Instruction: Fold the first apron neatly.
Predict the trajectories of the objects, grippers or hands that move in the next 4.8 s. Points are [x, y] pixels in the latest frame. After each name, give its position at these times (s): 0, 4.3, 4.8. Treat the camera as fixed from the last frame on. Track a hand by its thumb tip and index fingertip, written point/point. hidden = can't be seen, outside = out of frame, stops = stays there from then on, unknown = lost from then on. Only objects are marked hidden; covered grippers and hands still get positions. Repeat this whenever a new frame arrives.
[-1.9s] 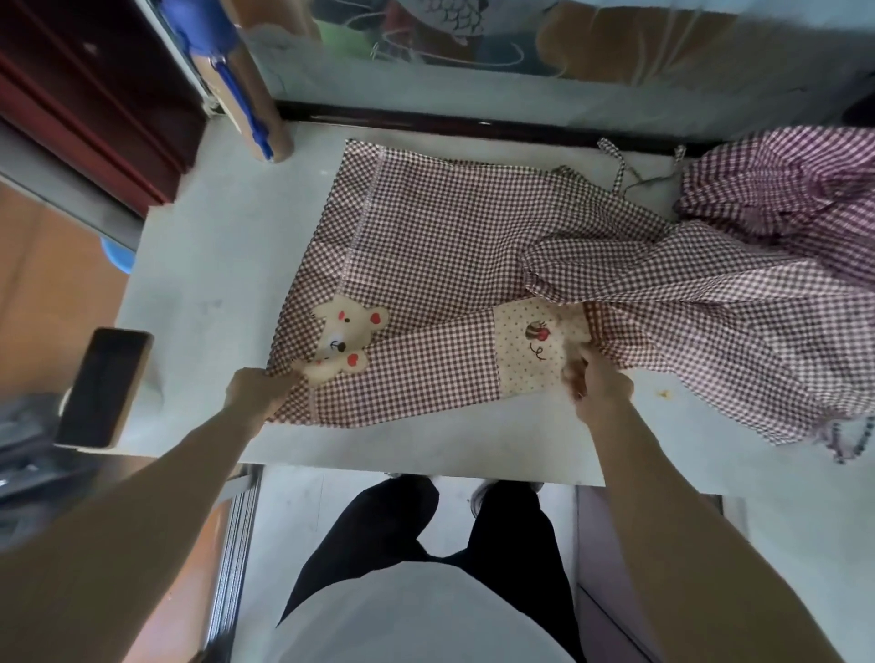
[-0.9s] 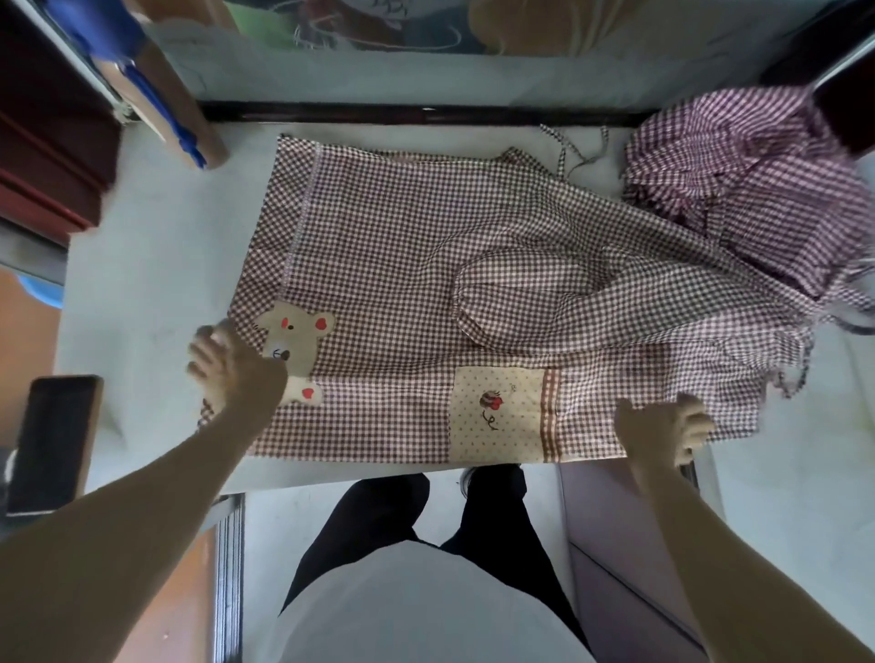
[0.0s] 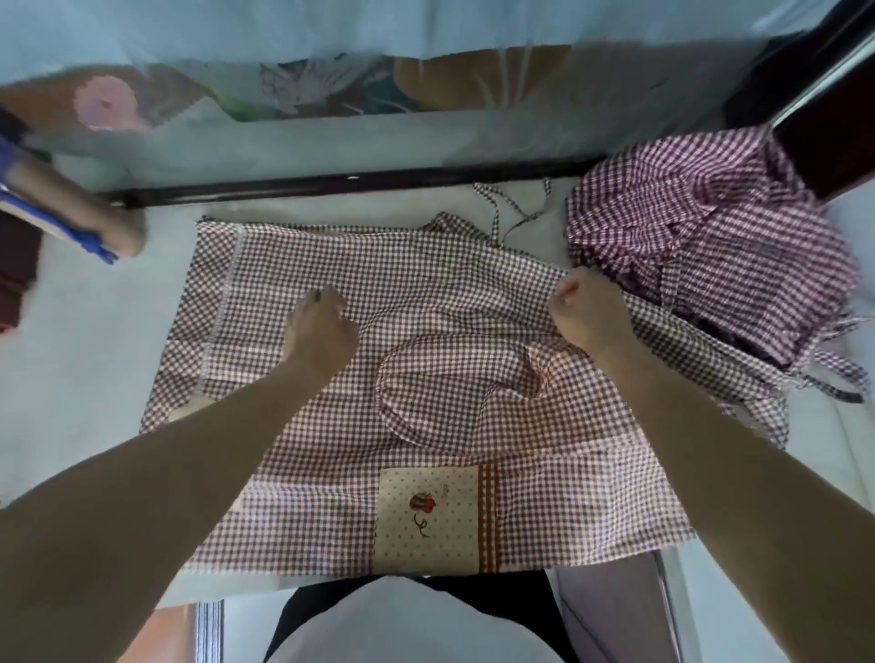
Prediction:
brown checked apron with bear patches: [444, 390] [395, 330] [396, 357]
left hand: [344, 323]/[337, 303] [438, 283]/[430, 242] [454, 436]/[442, 401]
right hand: [556, 299]/[561, 298] [667, 356]/[672, 369] [588, 384]/[587, 374]

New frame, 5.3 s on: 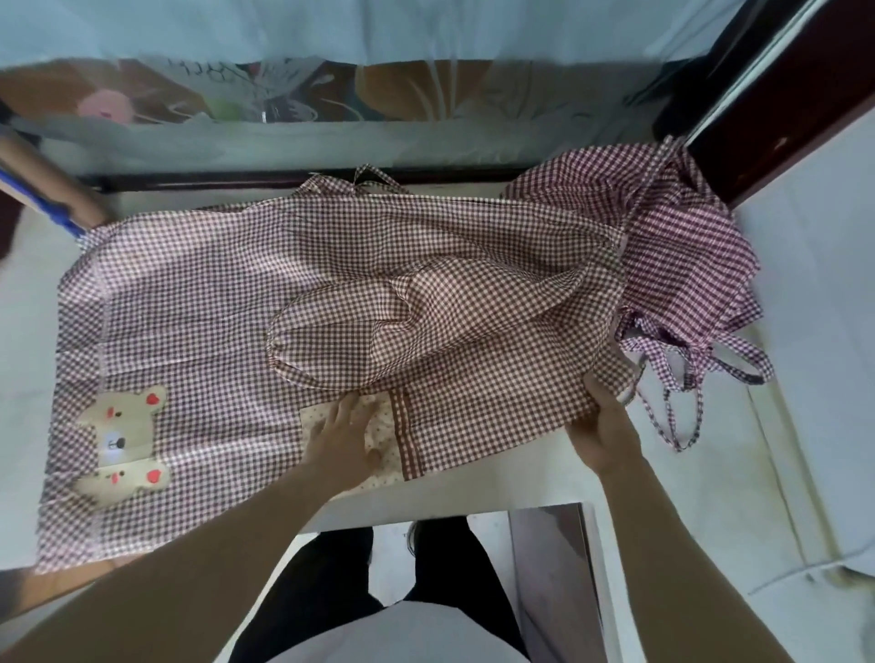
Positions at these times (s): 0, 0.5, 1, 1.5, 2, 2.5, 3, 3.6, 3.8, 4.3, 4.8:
brown checked apron with bear patches: [342, 349] [354, 354] [350, 351] [339, 339] [343, 336] [345, 341] [351, 340] [351, 333] [351, 323] [348, 330] [350, 313]
left hand: [387, 447]/[374, 396] [369, 438]/[366, 415] [325, 353]/[261, 369] [212, 313]/[210, 331] [375, 357]/[340, 314] [320, 353]/[284, 318] [344, 323]/[332, 299] [343, 317]/[334, 318] [335, 215]/[324, 219] [351, 208]/[343, 212] [378, 219]/[387, 211]
right hand: [583, 379]/[584, 372] [600, 419]/[618, 405] [495, 377]/[526, 308] [510, 376]/[542, 302] [478, 326]/[481, 297] [481, 368]/[491, 291] [512, 265]/[529, 244] [495, 230]/[511, 232] [486, 231]/[504, 231] [479, 215]/[499, 219] [491, 198]/[517, 217]

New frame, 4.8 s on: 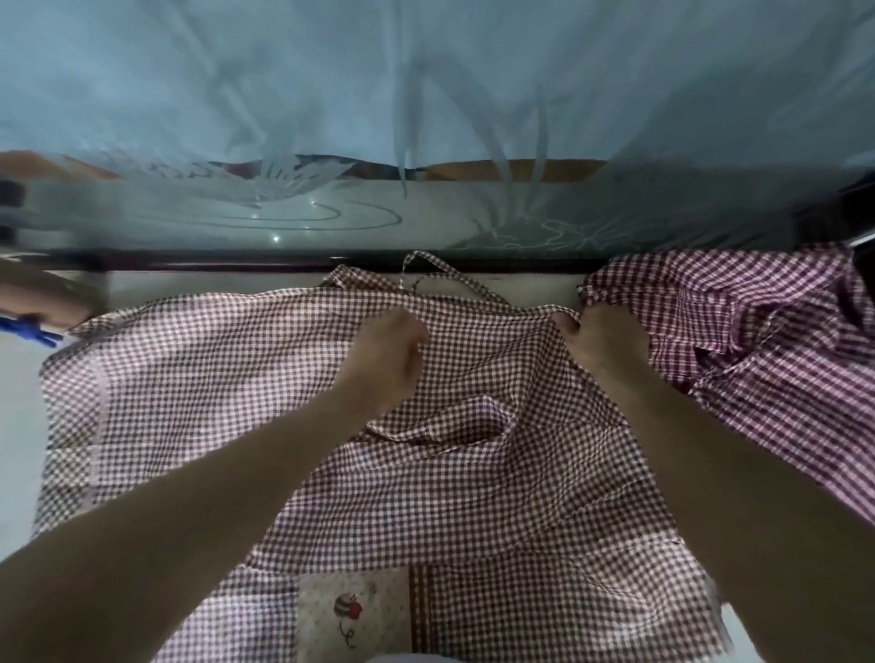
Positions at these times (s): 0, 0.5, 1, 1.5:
brown checked apron with bear patches: [369, 472] [361, 477] [371, 494] [358, 505]
left hand: [412, 350]/[424, 338] [472, 452]/[460, 450] [443, 493]/[440, 465] [378, 497]/[371, 448]
right hand: [561, 309]/[592, 332] [573, 339]/[584, 316] [559, 498]/[577, 433] [719, 561]/[730, 549]

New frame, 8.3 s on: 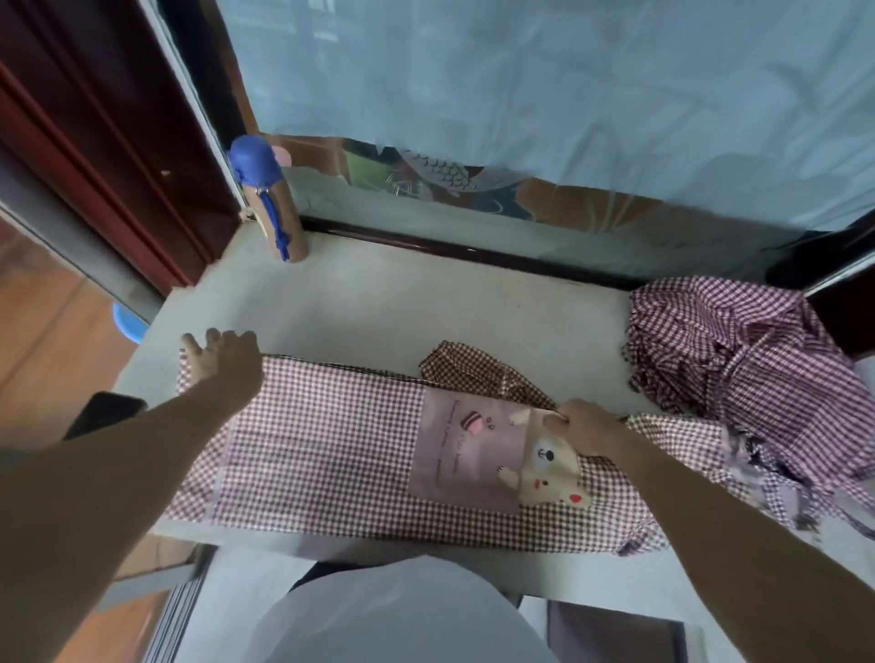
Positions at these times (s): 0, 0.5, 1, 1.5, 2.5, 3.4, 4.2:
brown checked apron with bear patches: [444, 458] [438, 455] [459, 453] [481, 455] [539, 479] [561, 485] [568, 494]
left hand: [241, 360]/[238, 352] [441, 457]/[433, 405] [456, 474]/[437, 409] [464, 481]/[445, 403] [697, 416]/[680, 425] [688, 382]/[668, 396] [671, 354]/[665, 370]
right hand: [545, 417]/[562, 431] [533, 402]/[548, 415] [549, 433]/[570, 433] [646, 446]/[661, 427] [711, 490]/[691, 495] [699, 546]/[694, 506] [686, 590]/[671, 566]

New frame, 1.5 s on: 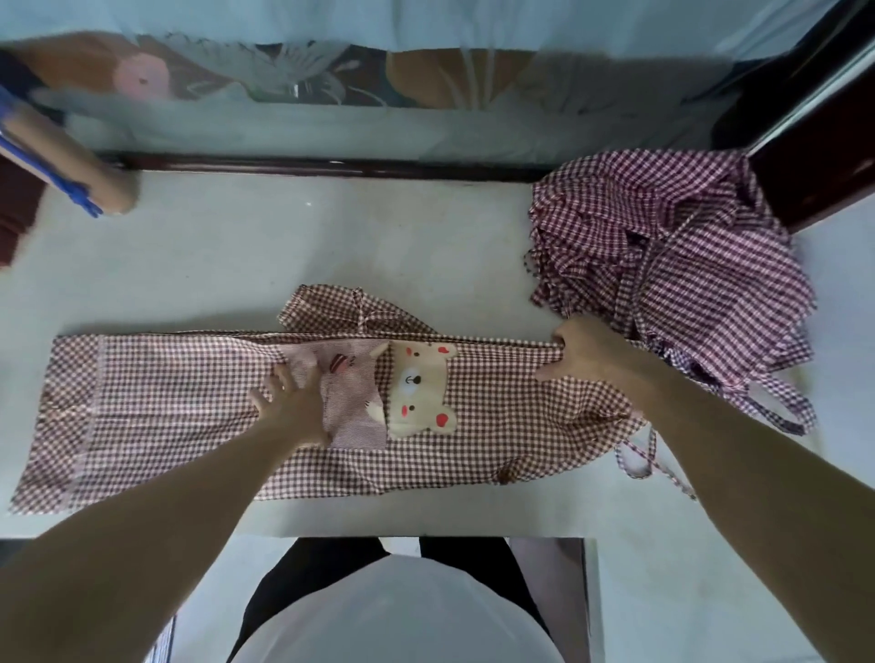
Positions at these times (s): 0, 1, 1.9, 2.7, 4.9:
brown checked apron with bear patches: [349, 410] [380, 440] [399, 445] [411, 452] [367, 416]
left hand: [338, 437]/[311, 356] [571, 337]/[550, 352] [561, 299]/[544, 316] [541, 267]/[537, 287] [484, 432]/[490, 424]
right hand: [532, 372]/[557, 345] [584, 418]/[584, 416] [564, 480]/[572, 434] [548, 526]/[544, 498] [515, 470]/[503, 438]

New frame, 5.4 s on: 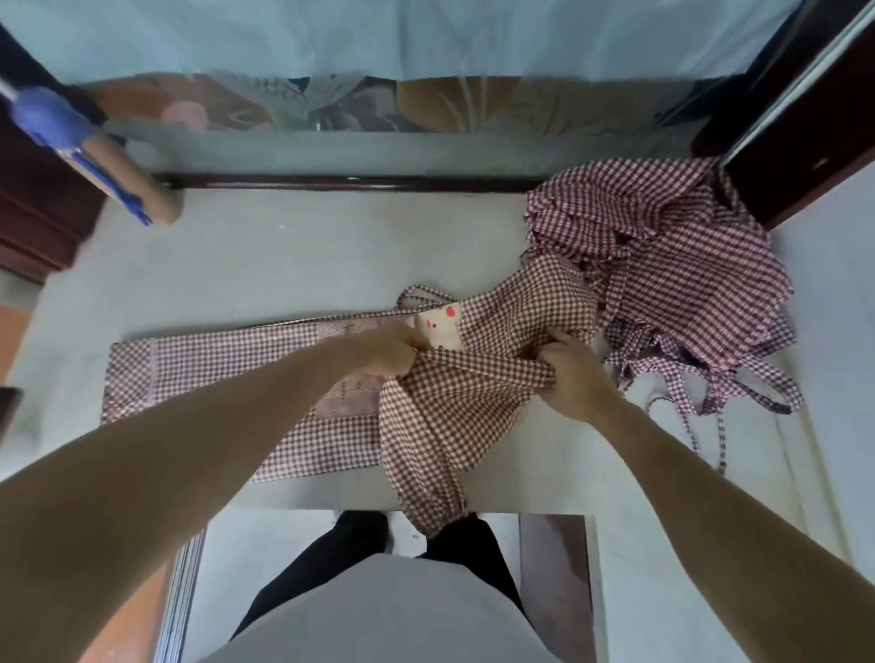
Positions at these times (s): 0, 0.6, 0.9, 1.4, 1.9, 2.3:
brown checked apron with bear patches: [362, 390] [369, 380] [368, 379] [355, 382] [306, 384] [314, 387]
left hand: [399, 369]/[429, 372] [347, 363]/[363, 339] [394, 413]/[369, 352] [368, 430]/[355, 361] [326, 433]/[321, 359] [325, 441]/[319, 362]
right hand: [532, 390]/[539, 368] [529, 346]/[528, 347] [513, 321]/[529, 318] [541, 396]/[559, 358] [577, 370]/[556, 357] [614, 395]/[634, 384]

